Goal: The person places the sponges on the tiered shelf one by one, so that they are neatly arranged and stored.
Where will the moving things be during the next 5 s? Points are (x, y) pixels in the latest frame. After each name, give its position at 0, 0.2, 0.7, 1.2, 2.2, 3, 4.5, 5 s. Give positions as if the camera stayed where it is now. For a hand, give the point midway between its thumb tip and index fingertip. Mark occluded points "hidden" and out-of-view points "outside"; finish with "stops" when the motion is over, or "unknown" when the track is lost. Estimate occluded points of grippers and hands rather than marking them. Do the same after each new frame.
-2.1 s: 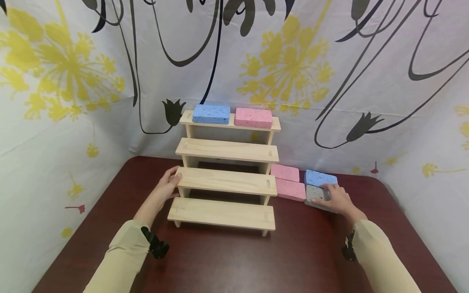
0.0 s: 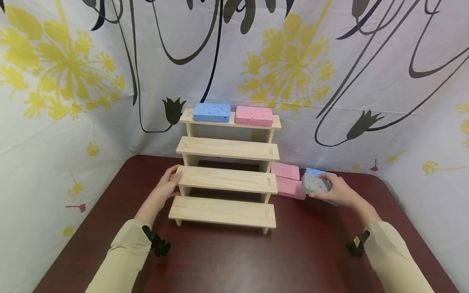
gray speckled sponge: (318, 188) (314, 180) (307, 172) (288, 158) (244, 147) (209, 143) stops
right hand: (320, 186) (316, 181) (309, 171) (292, 157) (246, 146) (212, 142) (247, 147) (273, 153)

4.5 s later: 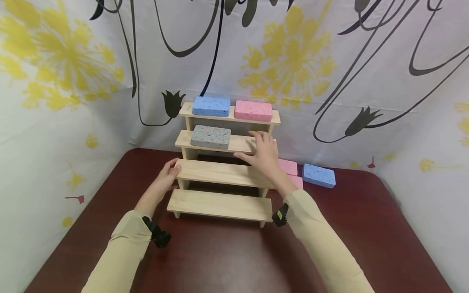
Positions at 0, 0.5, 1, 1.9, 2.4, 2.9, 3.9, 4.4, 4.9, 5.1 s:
pink sponge: (295, 182) (295, 182) (295, 182) (287, 182) (294, 186) (297, 170) (286, 144) (260, 139) (252, 141) (252, 140)
right hand: (246, 142) (271, 148) (293, 168) (296, 182) (301, 188) (303, 172) (293, 146) (266, 141) (258, 141) (258, 142)

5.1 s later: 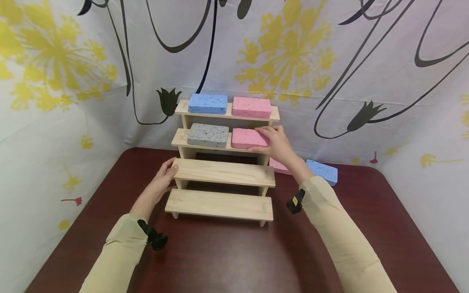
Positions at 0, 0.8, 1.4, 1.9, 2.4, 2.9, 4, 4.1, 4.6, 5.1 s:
blue sponge: (322, 173) (322, 173) (322, 173) (322, 173) (319, 166) (318, 171) (312, 181) (310, 181) (297, 186) (296, 182)
right hand: (257, 139) (268, 142) (277, 146) (297, 156) (314, 166) (323, 174) (314, 180) (312, 180) (299, 185) (296, 183)

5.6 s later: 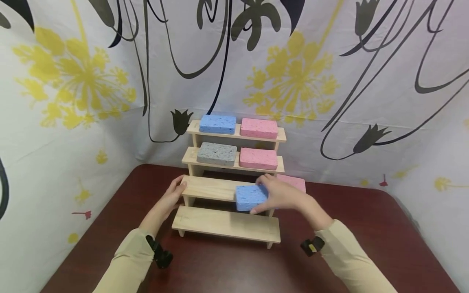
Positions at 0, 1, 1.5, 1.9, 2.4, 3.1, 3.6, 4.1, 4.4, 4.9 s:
blue sponge: (254, 198) (207, 183) stops
right hand: (258, 199) (211, 185) (211, 182) unknown

